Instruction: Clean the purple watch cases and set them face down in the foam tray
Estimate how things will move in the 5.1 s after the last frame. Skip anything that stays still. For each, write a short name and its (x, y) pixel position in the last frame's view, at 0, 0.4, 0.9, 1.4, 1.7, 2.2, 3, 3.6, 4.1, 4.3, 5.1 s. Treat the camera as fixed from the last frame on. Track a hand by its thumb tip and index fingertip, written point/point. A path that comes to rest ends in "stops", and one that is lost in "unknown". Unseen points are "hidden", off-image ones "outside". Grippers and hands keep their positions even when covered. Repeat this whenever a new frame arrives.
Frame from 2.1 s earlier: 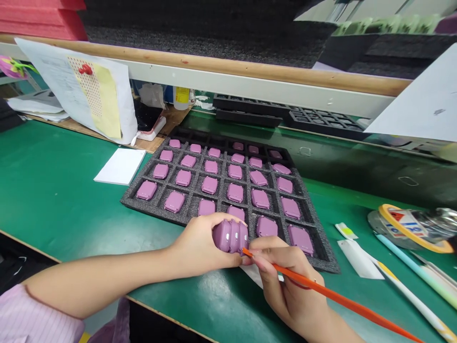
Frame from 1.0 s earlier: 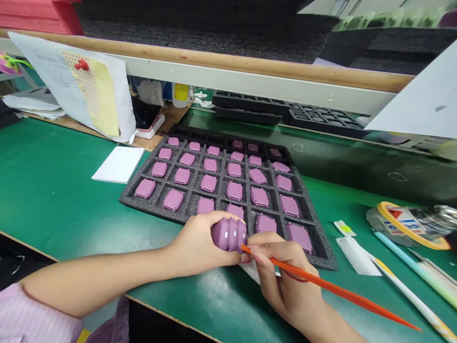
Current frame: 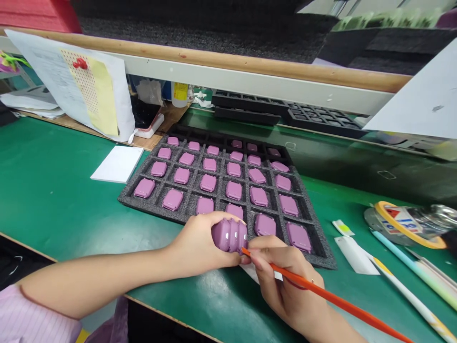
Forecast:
orange stick: hidden hidden (334, 297) (387, 250) (357, 295) stops
folded white wipe: (356, 255) (356, 255) (356, 255) (356, 255) (370, 258) (297, 281) (271, 269) (272, 259) (269, 276) (274, 266) (335, 225)
right hand: (256, 256)/(252, 263) (255, 253)/(253, 260) (252, 252)/(252, 261) (342, 250)/(357, 279) (354, 247)/(363, 258) (266, 255)/(263, 246) (250, 249)/(246, 245) (252, 246)/(251, 245) (252, 249)/(247, 246) (252, 248)/(248, 247) (280, 261)/(274, 258)

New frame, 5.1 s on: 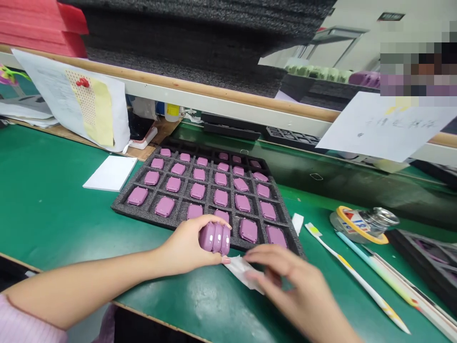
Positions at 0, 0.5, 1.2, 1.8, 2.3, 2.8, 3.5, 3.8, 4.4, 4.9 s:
stack of purple watch cases: (215, 238) (215, 239) (213, 235) (216, 238) (218, 239) (223, 248) (224, 251) (225, 248) (234, 249) (232, 254)
crumpled white cloth: (244, 272) (224, 229) (240, 230) (244, 225) (249, 251) (251, 264) stops
left hand: (233, 265)/(229, 230) (233, 267)/(227, 231) (233, 265)/(227, 229) (232, 264)/(228, 230) (237, 265)/(230, 227) (240, 280)/(242, 232) (243, 292)/(220, 209) (249, 277)/(226, 209) (247, 293)/(238, 209) (248, 309)/(234, 212)
right hand: (261, 259)/(257, 257) (233, 228)/(228, 232) (237, 229)/(240, 235) (237, 237)/(240, 243) (236, 251)/(233, 239) (220, 260)/(216, 228) (213, 262)/(214, 231) (215, 258)/(214, 231) (219, 261)/(222, 229) (216, 265)/(221, 231)

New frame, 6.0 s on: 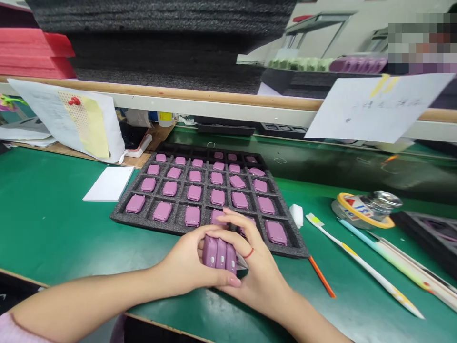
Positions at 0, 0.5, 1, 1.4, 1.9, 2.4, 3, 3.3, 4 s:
stack of purple watch cases: (219, 254) (217, 247) (216, 247) (218, 255) (215, 251) (218, 252) (223, 261) (225, 266) (219, 259)
folded white wipe: (296, 215) (297, 206) (244, 253) (236, 251) (219, 255) (288, 210) (303, 227) stops
left hand: (245, 286)/(232, 231) (241, 277)/(234, 241) (237, 275)/(232, 241) (237, 282)/(231, 253) (235, 278)/(231, 250) (240, 282)/(232, 247) (238, 282)/(242, 247) (233, 281)/(248, 252) (245, 292)/(248, 250)
right hand: (209, 270)/(214, 230) (290, 196)/(296, 204) (233, 249)/(229, 244) (230, 247)/(224, 247) (228, 250)/(218, 249) (275, 210)/(275, 208) (245, 229)/(231, 217) (248, 226)/(219, 221) (216, 279)/(219, 219)

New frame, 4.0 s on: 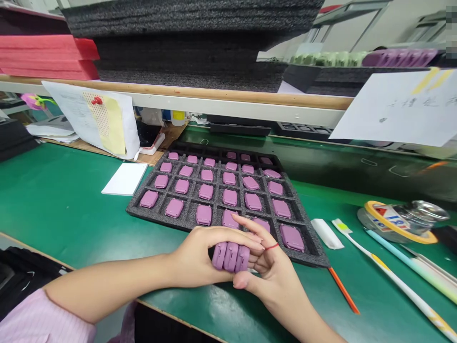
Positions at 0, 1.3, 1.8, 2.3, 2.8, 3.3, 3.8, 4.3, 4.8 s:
stack of purple watch cases: (231, 257) (228, 245) (228, 248) (228, 243) (229, 246) (232, 248) (227, 241) stops
folded white wipe: (327, 233) (258, 254) (259, 247) (260, 248) (281, 232) (259, 261) (297, 256) (267, 267) (277, 269)
left hand: (258, 293)/(262, 250) (243, 266)/(248, 240) (245, 270)/(248, 241) (245, 266)/(247, 240) (246, 272)/(251, 239) (241, 266)/(248, 218) (245, 260)/(252, 222) (246, 268)/(254, 238) (257, 268)/(254, 242)
right hand: (229, 276)/(231, 218) (247, 246)/(242, 243) (250, 244)/(244, 241) (249, 245)/(244, 241) (279, 217)/(270, 212) (233, 254)/(234, 233) (259, 250)/(267, 233) (243, 260)/(236, 246) (254, 254)/(250, 253)

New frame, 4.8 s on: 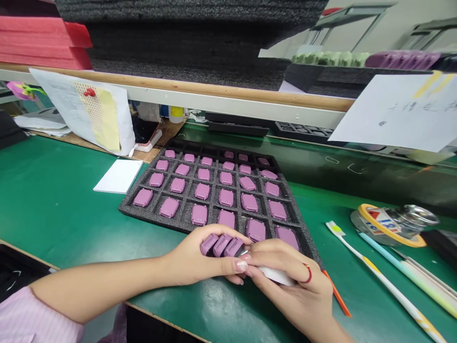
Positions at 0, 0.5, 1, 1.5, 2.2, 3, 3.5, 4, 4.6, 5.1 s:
stack of purple watch cases: (222, 246) (220, 240) (220, 235) (220, 236) (218, 237) (211, 235) (214, 235) (216, 248) (232, 255) (228, 256)
folded white wipe: (273, 274) (258, 245) (251, 241) (251, 243) (326, 240) (321, 244) stops
crumpled white cloth: (244, 265) (244, 265) (244, 265) (244, 265) (244, 265) (213, 239) (222, 234) (243, 274) stops
left hand: (253, 273)/(250, 245) (239, 259)/(238, 234) (233, 250)/(238, 229) (234, 251)/(236, 230) (240, 259)/(235, 232) (237, 258)/(231, 229) (240, 260)/(230, 230) (247, 283)/(237, 235) (252, 319)/(230, 204) (259, 310)/(255, 255)
right hand: (249, 258)/(246, 257) (248, 244)/(251, 231) (240, 234)/(238, 234) (240, 236)/(235, 236) (314, 217)/(327, 232) (230, 235)/(221, 238) (241, 227)/(235, 229) (232, 281)/(220, 221) (214, 265)/(244, 200) (214, 264)/(237, 205)

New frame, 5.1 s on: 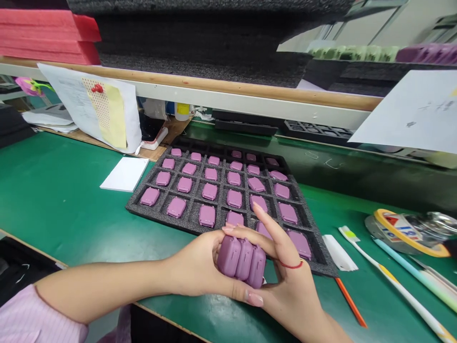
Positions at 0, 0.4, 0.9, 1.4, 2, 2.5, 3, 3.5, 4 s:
stack of purple watch cases: (241, 261) (235, 262) (237, 268) (228, 248) (232, 260) (230, 258) (217, 241) (215, 245) (227, 251)
purple watch case: hidden hidden hidden hidden (242, 263) (243, 260) (245, 257) (291, 205) (255, 212)
left hand: (278, 322)/(269, 261) (271, 304)/(259, 264) (270, 306)/(266, 259) (241, 224)/(251, 251) (234, 229)/(259, 247) (236, 230)/(257, 246) (241, 227)/(235, 240) (233, 222)/(233, 239) (232, 215)/(249, 250)
right hand: (226, 268)/(252, 208) (222, 286)/(245, 222) (307, 240)/(289, 230) (239, 257)/(242, 258) (290, 247)/(294, 247) (261, 302)/(243, 282) (231, 272)/(243, 232) (279, 209)/(289, 195) (244, 253)/(252, 224)

